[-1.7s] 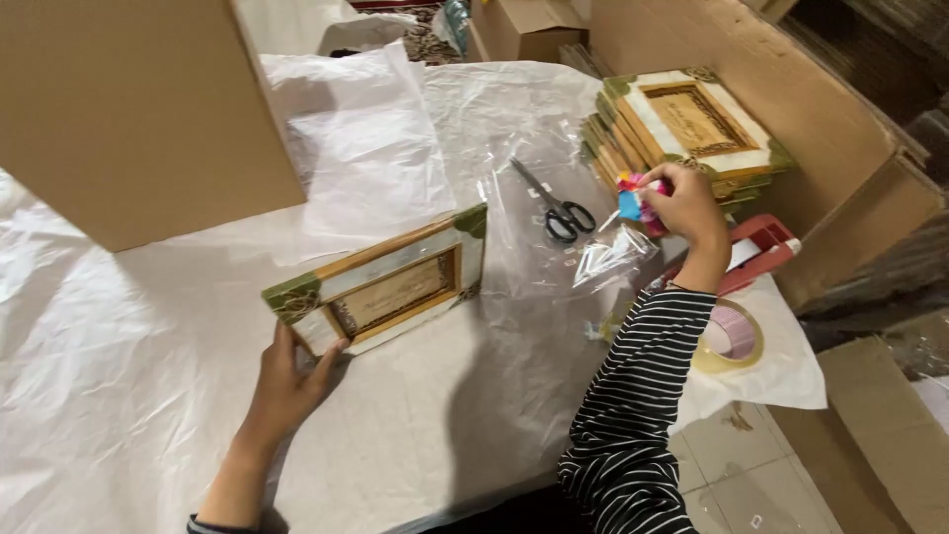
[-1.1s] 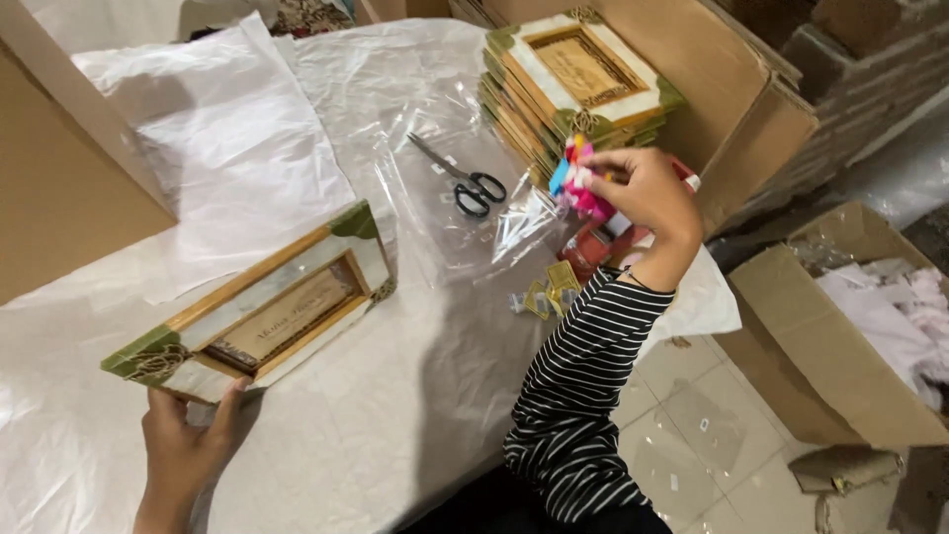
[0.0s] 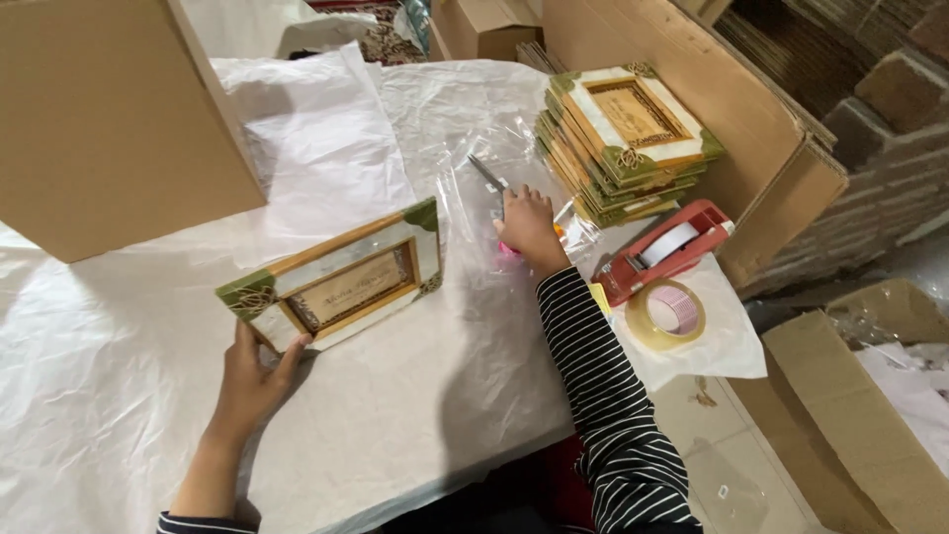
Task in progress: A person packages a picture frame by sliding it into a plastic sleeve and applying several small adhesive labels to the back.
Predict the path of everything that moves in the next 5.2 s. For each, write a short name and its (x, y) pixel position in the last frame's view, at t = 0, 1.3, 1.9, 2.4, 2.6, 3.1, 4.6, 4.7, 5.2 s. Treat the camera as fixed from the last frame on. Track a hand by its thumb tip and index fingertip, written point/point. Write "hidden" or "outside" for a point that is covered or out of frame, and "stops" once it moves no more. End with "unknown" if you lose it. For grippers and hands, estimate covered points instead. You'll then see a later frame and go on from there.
wooden picture frame with green corners: (344, 285) (347, 286) (347, 289) (347, 290) (345, 288) (347, 286) (296, 293) stops
pink floral cloth: (529, 242) (496, 267) stops
black-handled scissors: (501, 190) (509, 182) (484, 178) (442, 192) (498, 179) (517, 202) (502, 212) stops
clear plastic sleeve: (512, 208) (512, 208) (512, 208) (512, 208) (512, 208) (512, 208) (449, 182) (462, 181) (469, 186)
left hand: (306, 340)/(268, 309) (306, 341)/(278, 313) (309, 341)/(279, 321) (311, 344)/(279, 320) (306, 342)/(279, 317) (304, 341)/(280, 313) (225, 317)/(222, 342) (219, 318)/(217, 348) (246, 314)/(237, 327)
right hand: (493, 222)/(509, 199) (477, 237)/(493, 199) (480, 209)/(481, 201) (446, 224)/(442, 210) (486, 210)/(494, 193) (512, 205)/(522, 198) (488, 202)/(482, 198) (503, 194)/(501, 190) (545, 186)/(554, 184)

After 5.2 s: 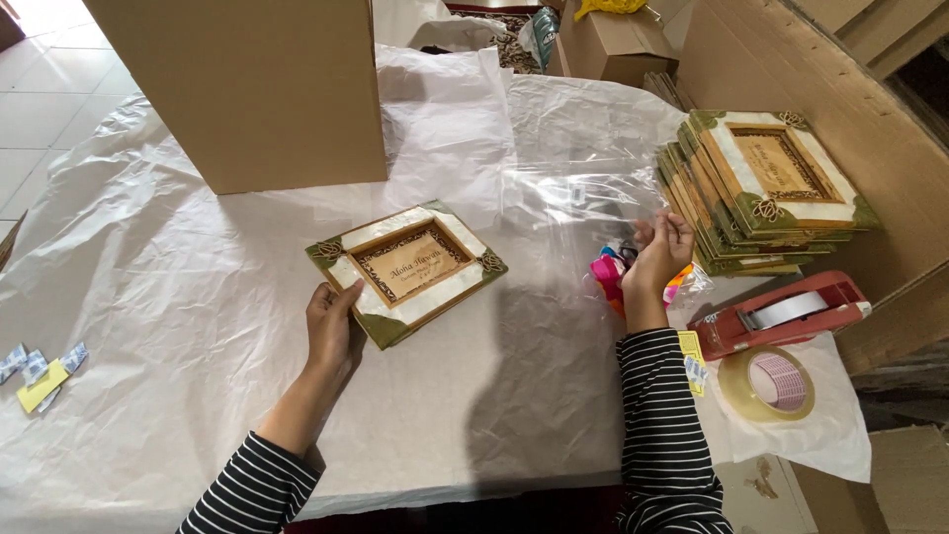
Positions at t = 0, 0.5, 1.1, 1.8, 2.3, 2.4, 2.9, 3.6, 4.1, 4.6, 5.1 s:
wooden picture frame with green corners: (408, 268) (425, 281) (448, 309) (494, 343) (491, 350) (491, 350) (485, 348) (485, 361) (480, 400) (429, 384) (428, 376)
clear plastic sleeve: (584, 202) (571, 205) (570, 212) (570, 217) (572, 217) (572, 217) (570, 216) (565, 218) (542, 229) (550, 233) (562, 223)
left hand: (364, 275)/(353, 284) (385, 294)/(387, 297) (412, 356)/(417, 363) (466, 454)/(494, 448) (488, 491)/(508, 459) (479, 487)/(498, 434) (466, 317)/(452, 270) (455, 308)/(443, 274) (456, 347)/(439, 339) (349, 362)/(353, 369) (367, 411)/(362, 407)
right hand: (663, 219)/(673, 218) (659, 215)/(666, 220) (649, 211)/(653, 219) (629, 221)/(638, 219) (636, 225)/(637, 219) (634, 224)/(638, 219) (624, 219)/(640, 221) (619, 219)/(635, 220) (604, 228)/(631, 217) (615, 228)/(633, 220) (630, 223)/(647, 222)

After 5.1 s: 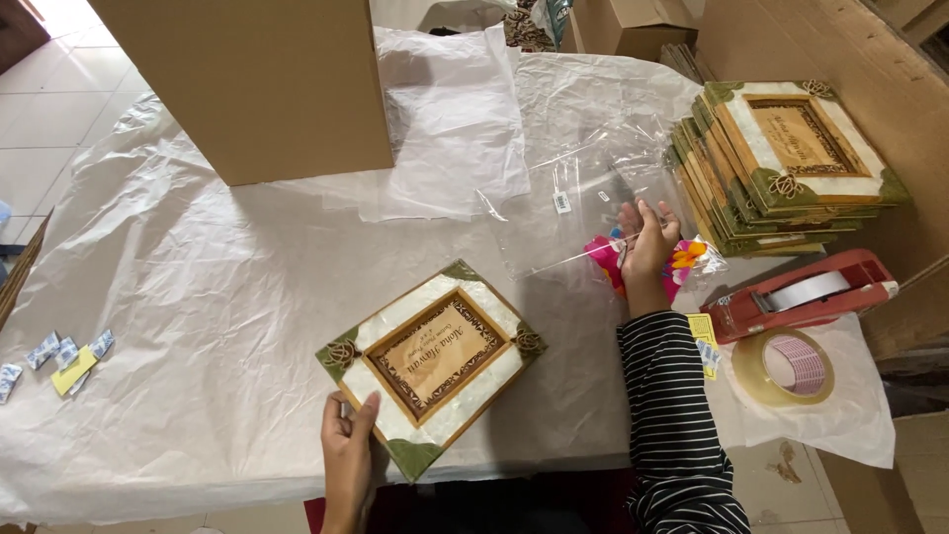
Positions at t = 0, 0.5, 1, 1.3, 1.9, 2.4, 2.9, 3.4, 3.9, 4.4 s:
wooden picture frame with green corners: (433, 360) (419, 357) (442, 384) (472, 368) (492, 357) stops
clear plastic sleeve: (571, 205) (571, 203) (568, 201) (569, 194) (564, 187) (543, 196) (534, 198) (521, 200) (478, 205) (474, 193)
left hand: (373, 395)/(368, 391) (352, 388)/(343, 381) (398, 328)/(415, 310) (456, 295)/(463, 284) (467, 253)/(454, 201) (468, 255)/(441, 193) (455, 242)/(449, 205) (453, 235)/(445, 207) (419, 216)/(414, 208) (425, 218)/(420, 210)
right hand: (642, 203)/(660, 202) (615, 213)/(664, 197) (595, 218)/(664, 192) (601, 214)/(678, 183) (626, 192)/(677, 190) (607, 198)/(649, 190) (584, 208)/(627, 186) (567, 215)/(631, 185) (495, 263)/(546, 197) (506, 250)/(514, 231)

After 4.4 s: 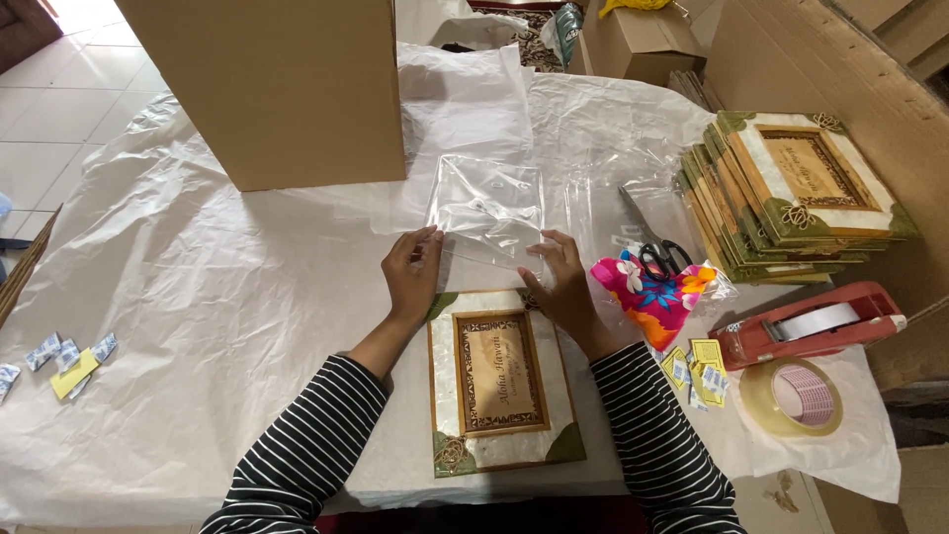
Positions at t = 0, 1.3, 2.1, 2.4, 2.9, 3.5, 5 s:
wooden picture frame with green corners: (501, 377) (501, 377) (501, 377) (501, 377) (500, 376) (508, 361) (517, 354)
left hand: (441, 235)/(435, 227) (450, 253)/(450, 238) (449, 248)/(446, 237) (453, 248)/(447, 237) (450, 249)/(443, 240) (453, 251)/(447, 240) (457, 265)/(462, 247)
right hand: (519, 269)/(528, 251) (559, 256)/(555, 248) (548, 261)/(549, 255) (542, 269)/(545, 259) (511, 316)/(544, 300) (513, 303)/(543, 290) (526, 287)/(551, 277)

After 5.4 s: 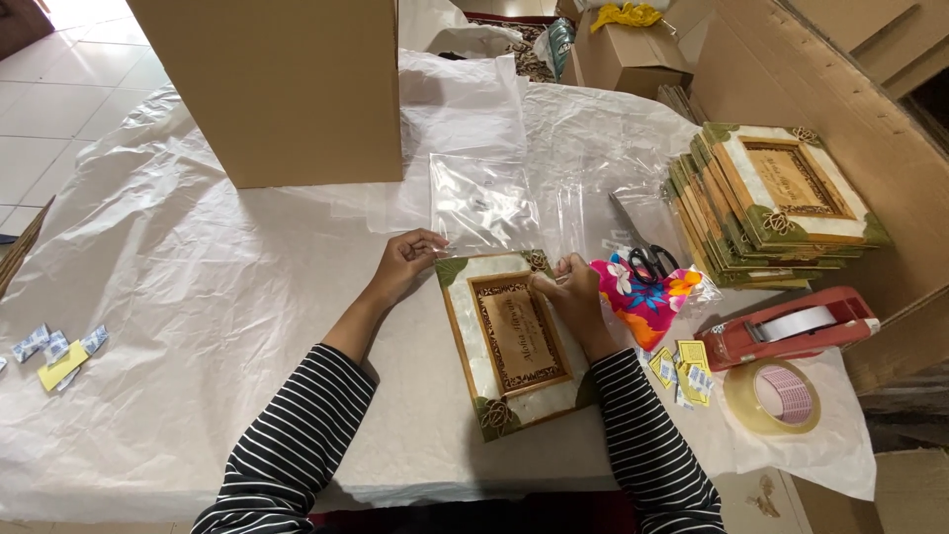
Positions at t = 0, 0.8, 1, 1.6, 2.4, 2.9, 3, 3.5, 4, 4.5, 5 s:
wooden picture frame with green corners: (517, 338) (517, 333) (517, 333) (518, 325) (522, 319) (536, 340) (537, 345) (544, 353) stops
clear plastic sleeve: (486, 206) (480, 204) (479, 204) (485, 197) (505, 206) (513, 230) (511, 227) (517, 233) (514, 255) (522, 270) (543, 174)
left hand: (443, 256)/(449, 238) (437, 259)/(448, 244) (440, 259)/(451, 247) (450, 242)/(454, 238) (446, 276)/(458, 263) (453, 330)/(470, 321) (458, 335)/(475, 326) (461, 348)/(479, 342) (464, 361)/(480, 359) (463, 365)/(479, 365) (462, 351)/(477, 344)
right hand: (534, 277)/(560, 276) (537, 276)/(565, 275) (536, 275)/(564, 274) (547, 271)/(580, 270) (593, 282)/(624, 234) (657, 286)/(651, 279) (646, 282)/(649, 289) (657, 298)/(658, 307) (662, 298)/(672, 301) (671, 257)/(621, 242) (656, 265)/(677, 256)

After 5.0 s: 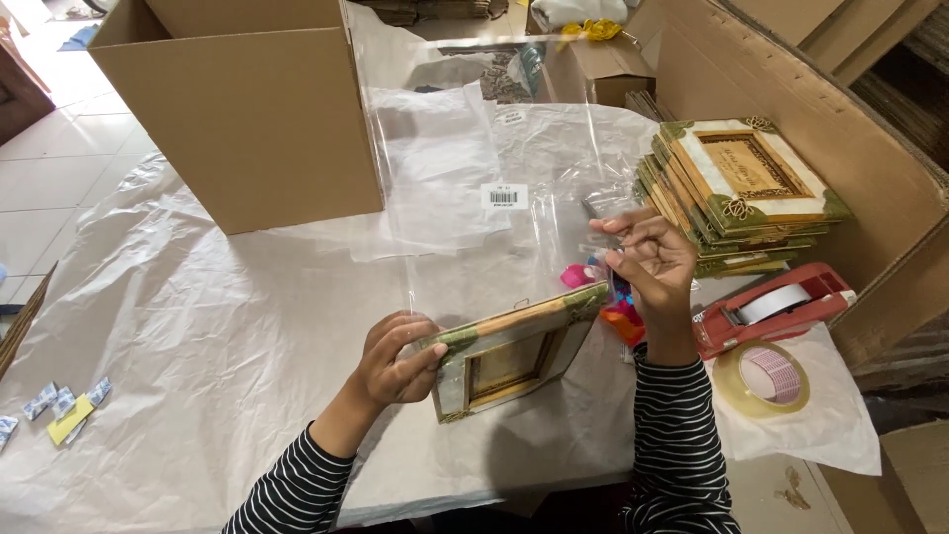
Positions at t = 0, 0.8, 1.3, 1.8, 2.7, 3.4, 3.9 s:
clear plastic sleeve: (489, 185) (519, 285) (485, 225) (530, 172) (525, 168) (541, 203) (567, 231)
left hand: (432, 357)/(445, 349) (439, 370)/(450, 359) (437, 357)/(448, 350) (439, 355)/(447, 344) (448, 355)/(438, 355) (458, 364)/(418, 358) (444, 353)/(426, 351)
right hand: (608, 258)/(627, 247) (629, 259)/(643, 270) (575, 243)/(558, 198) (614, 234)/(649, 192) (616, 237)/(639, 207) (622, 247)/(654, 234) (619, 246)/(662, 233)

